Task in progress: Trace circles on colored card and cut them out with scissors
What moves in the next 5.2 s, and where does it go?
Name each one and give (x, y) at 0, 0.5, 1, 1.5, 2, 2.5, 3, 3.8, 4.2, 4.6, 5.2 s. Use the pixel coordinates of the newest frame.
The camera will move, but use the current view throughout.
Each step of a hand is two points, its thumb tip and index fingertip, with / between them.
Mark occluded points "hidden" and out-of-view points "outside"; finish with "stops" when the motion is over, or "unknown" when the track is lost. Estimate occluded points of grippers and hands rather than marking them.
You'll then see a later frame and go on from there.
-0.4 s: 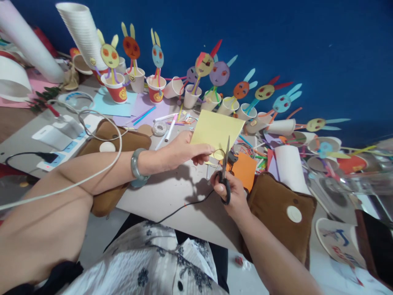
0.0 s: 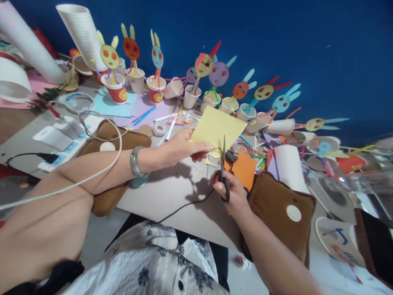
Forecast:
yellow card with traced circles: (218, 131) (232, 131) (223, 131) (224, 131) (223, 133) (222, 134) (221, 135) (222, 132) (223, 130) (224, 131) (227, 132)
left hand: (214, 146)/(206, 152) (229, 160)/(221, 156) (220, 155)/(213, 163) (219, 155)/(212, 162) (220, 156)/(213, 167) (220, 157)/(214, 169) (221, 158)/(215, 168) (221, 157)/(214, 165) (220, 156)/(213, 161) (219, 156)/(210, 163) (214, 155)/(210, 158)
right hand: (211, 182)/(217, 187) (219, 179)/(219, 185) (209, 183)/(215, 188) (209, 187)/(214, 189) stops

